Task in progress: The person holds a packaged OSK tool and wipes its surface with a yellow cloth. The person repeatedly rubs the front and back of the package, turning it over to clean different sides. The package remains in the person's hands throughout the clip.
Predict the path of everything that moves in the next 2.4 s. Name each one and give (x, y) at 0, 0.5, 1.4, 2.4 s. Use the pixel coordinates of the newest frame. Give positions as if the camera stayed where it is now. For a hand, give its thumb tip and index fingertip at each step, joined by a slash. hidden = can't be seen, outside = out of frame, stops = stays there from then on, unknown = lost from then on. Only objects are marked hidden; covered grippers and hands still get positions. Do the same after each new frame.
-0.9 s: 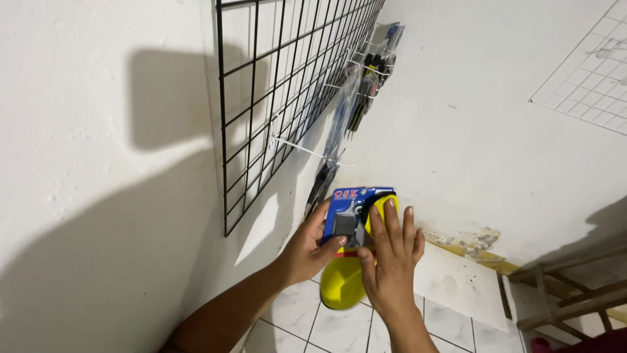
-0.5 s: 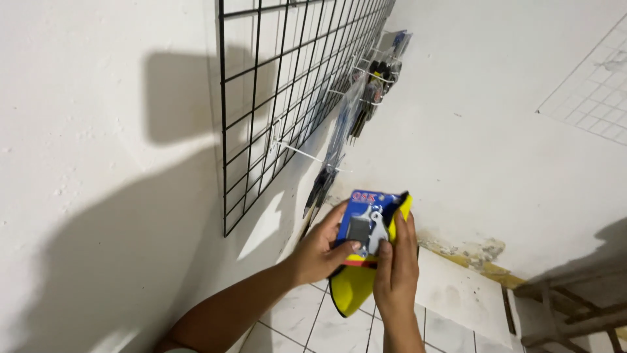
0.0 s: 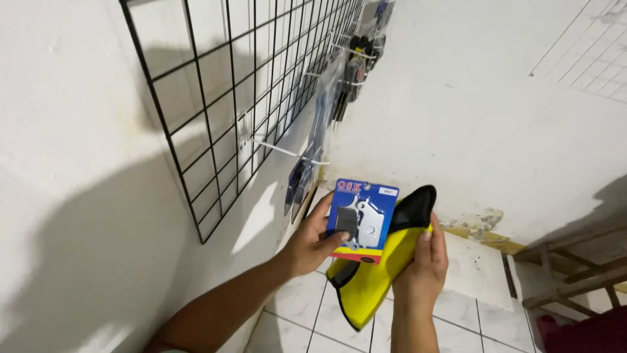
blue OSK brake pad package: (362, 221) (360, 213) (341, 197) (344, 203)
yellow cloth with black trim: (384, 263) (360, 260) (353, 247) (344, 263)
left hand: (344, 240)/(341, 192) (342, 236)/(338, 187) (334, 224)/(320, 178) (334, 226)/(324, 180)
right hand: (426, 233)/(426, 211) (384, 228)/(395, 217) (347, 258)/(335, 235) (344, 267)/(325, 248)

